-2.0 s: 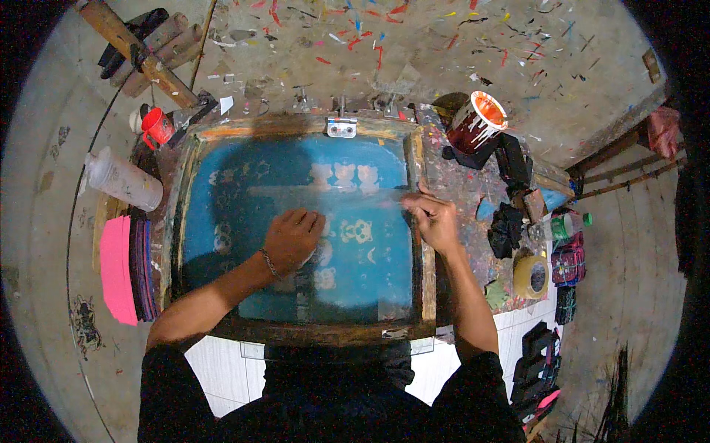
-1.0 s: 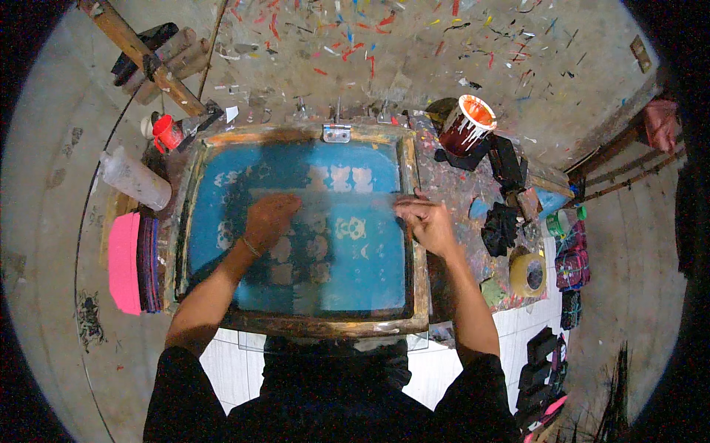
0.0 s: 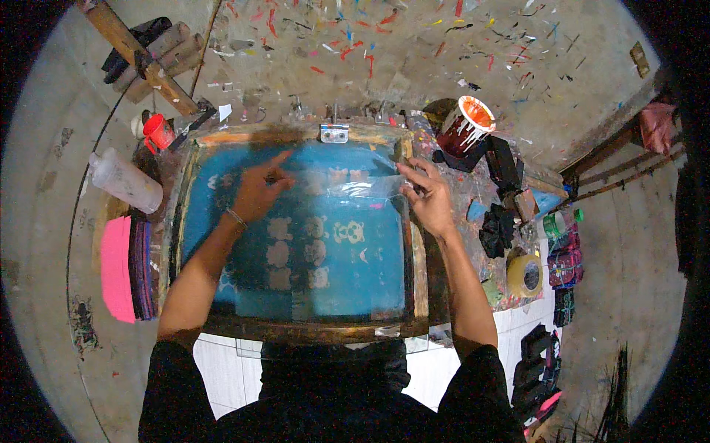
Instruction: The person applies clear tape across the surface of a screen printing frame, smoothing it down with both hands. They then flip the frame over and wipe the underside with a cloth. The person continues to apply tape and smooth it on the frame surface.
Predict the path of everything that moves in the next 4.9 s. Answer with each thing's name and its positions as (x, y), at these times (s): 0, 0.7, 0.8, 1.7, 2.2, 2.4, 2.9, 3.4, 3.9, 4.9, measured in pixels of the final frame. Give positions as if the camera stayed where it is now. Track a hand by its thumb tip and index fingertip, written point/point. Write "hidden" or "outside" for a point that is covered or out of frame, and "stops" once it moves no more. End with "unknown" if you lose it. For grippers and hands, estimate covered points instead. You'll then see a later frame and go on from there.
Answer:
left hand: (291, 181)/(294, 171) (285, 166)/(280, 165) (287, 168)/(283, 164) (294, 189)/(295, 183) (284, 190)/(283, 186) (275, 188)/(275, 184) (312, 193)/(314, 176) (324, 190)/(320, 186) (313, 192)/(314, 187) (300, 351)/(302, 344)
right hand: (406, 187)/(403, 169) (401, 172)/(408, 170) (395, 180)/(401, 173) (392, 196)/(390, 190) (397, 197)/(397, 188) (406, 189)/(401, 182) (393, 193)/(387, 175) (374, 189)/(366, 179) (375, 189)/(371, 187) (509, 244)/(521, 242)

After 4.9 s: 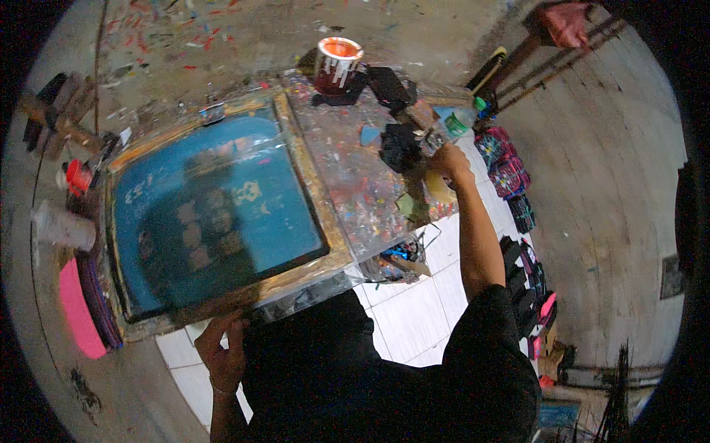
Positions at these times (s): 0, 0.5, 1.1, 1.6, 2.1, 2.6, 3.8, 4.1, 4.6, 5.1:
roll of clear yellowish tape: (443, 183) (467, 213) (348, 351) (335, 348) (338, 350) (364, 353) (451, 189) stops
left hand: (236, 318)/(237, 311) (349, 338)/(342, 311) (350, 350)/(346, 342) (320, 347)/(317, 337) (298, 357)/(296, 353) (121, 396)/(109, 385) (93, 378)/(86, 362) (80, 370)/(80, 359) (80, 354)/(77, 336) (179, 283)/(177, 274)
right hand: (426, 162)/(439, 158) (485, 209)/(481, 210) (355, 343)/(351, 339) (334, 379)/(339, 331) (342, 382)/(339, 340) (368, 378)/(355, 370) (439, 201)/(442, 193) (432, 271)/(441, 229) (364, 333)/(370, 318) (328, 241)/(329, 236)

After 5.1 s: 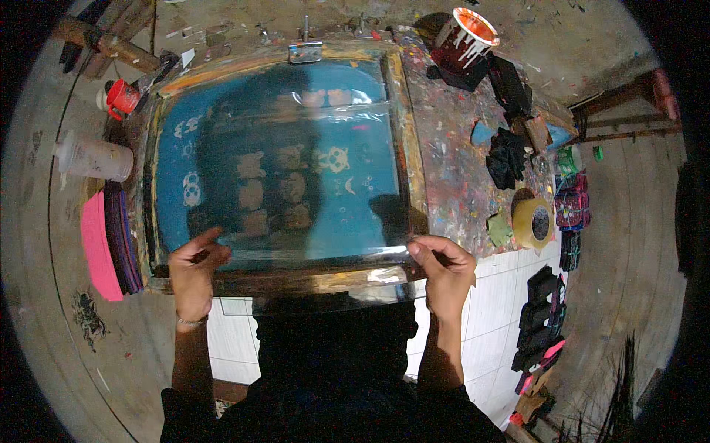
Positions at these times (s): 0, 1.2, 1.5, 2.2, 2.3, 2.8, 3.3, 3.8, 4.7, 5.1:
strip of clear tape: (317, 256) (320, 216) stops
left hand: (221, 248)/(221, 236) (255, 220)/(253, 221) (255, 222)/(253, 221) (252, 222)/(250, 224) (255, 223)/(252, 223) (256, 221)/(251, 223) (252, 216)/(249, 219) (249, 215)/(244, 219) (257, 217)/(252, 219) (258, 217)/(252, 219)
right hand: (410, 246)/(412, 240) (397, 214)/(405, 210) (398, 212)/(404, 208) (401, 213)/(405, 210) (400, 213)/(404, 210) (399, 212)/(402, 209) (398, 209)/(404, 208) (406, 212)/(406, 208) (399, 207)/(402, 206) (398, 205)/(403, 204)

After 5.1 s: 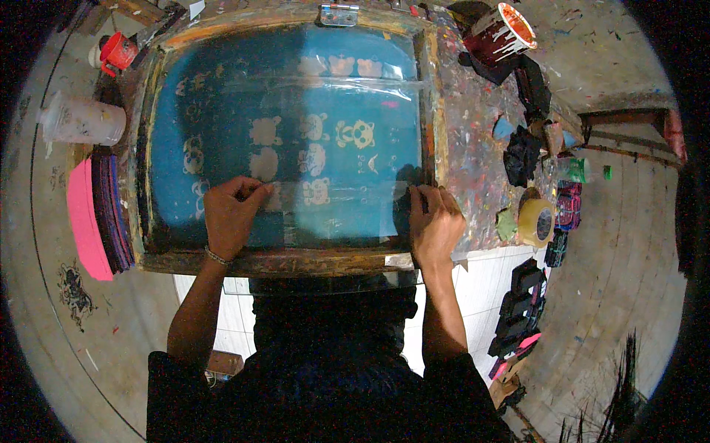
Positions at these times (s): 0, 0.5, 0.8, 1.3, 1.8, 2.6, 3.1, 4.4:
left hand: (267, 188)/(259, 189) (268, 187)/(260, 188) (267, 186)/(260, 188) (268, 187)/(260, 187) (359, 219)/(368, 188) (334, 238)/(346, 187) (301, 233)/(312, 182) (403, 237)/(407, 189)
right hand: (418, 190)/(424, 189) (418, 189)/(423, 190) (418, 191)/(423, 190) (418, 193)/(422, 191) (417, 190)/(422, 189) (413, 190)/(420, 191) (413, 190)/(419, 190) (445, 193)/(457, 189)

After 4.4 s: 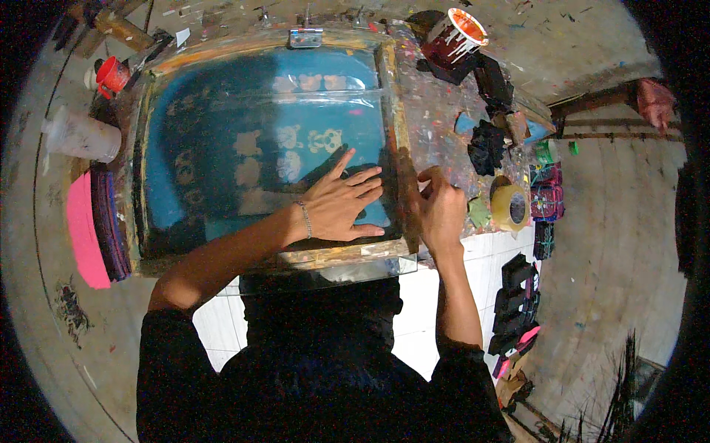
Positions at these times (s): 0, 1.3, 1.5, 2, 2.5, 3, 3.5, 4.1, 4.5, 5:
roll of clear yellowish tape: (510, 207) (510, 207) (510, 207) (510, 207) (510, 207) (510, 207) (496, 198) (414, 321) (367, 335) (370, 340)
left hand: (378, 231)/(378, 187) (275, 248)/(286, 204) (259, 253)/(266, 209) (281, 245)/(290, 201) (267, 241)/(269, 206) (235, 225)/(238, 200) (257, 297)/(253, 277) (430, 359)/(442, 323) (378, 332)/(379, 321) (286, 354)/(285, 340)
right hand: (413, 186)/(423, 181) (366, 241)/(372, 206) (366, 248)/(376, 208) (363, 249)/(376, 208) (357, 253)/(369, 204) (446, 222)/(448, 199) (496, 180)/(499, 178) (433, 330)/(431, 324) (386, 333)/(383, 314) (364, 350)/(363, 319)

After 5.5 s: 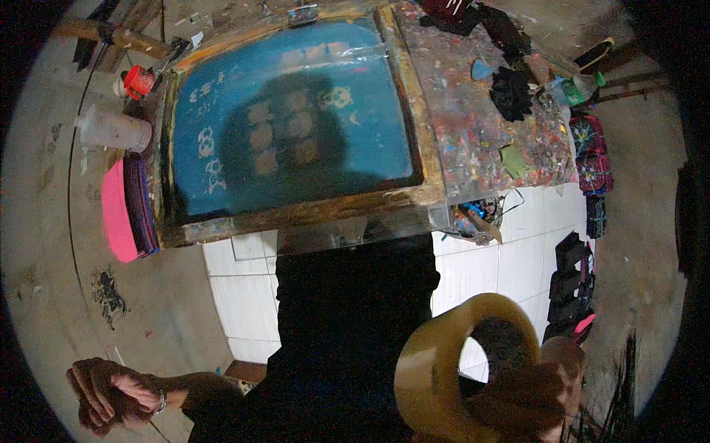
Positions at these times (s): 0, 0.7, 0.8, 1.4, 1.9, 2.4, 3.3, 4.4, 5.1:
roll of clear yellowish tape: (466, 371) (554, 158) (553, 165) (553, 157) stops
left hand: (98, 428)/(101, 419) (111, 272)/(103, 252) (117, 262)/(112, 244) (95, 256)/(113, 268) (129, 254)/(129, 236) (265, 182)/(260, 173) (280, 180)/(270, 164) (364, 207)/(373, 163) (354, 194)/(360, 156)
right hand: (388, 416)/(371, 402) (537, 157)/(539, 152) (536, 164)/(544, 146) (472, 396)/(500, 350) (469, 325)/(455, 316) (408, 167)/(415, 164) (410, 162)/(412, 157) (410, 164)/(416, 154) (396, 167)/(392, 152)

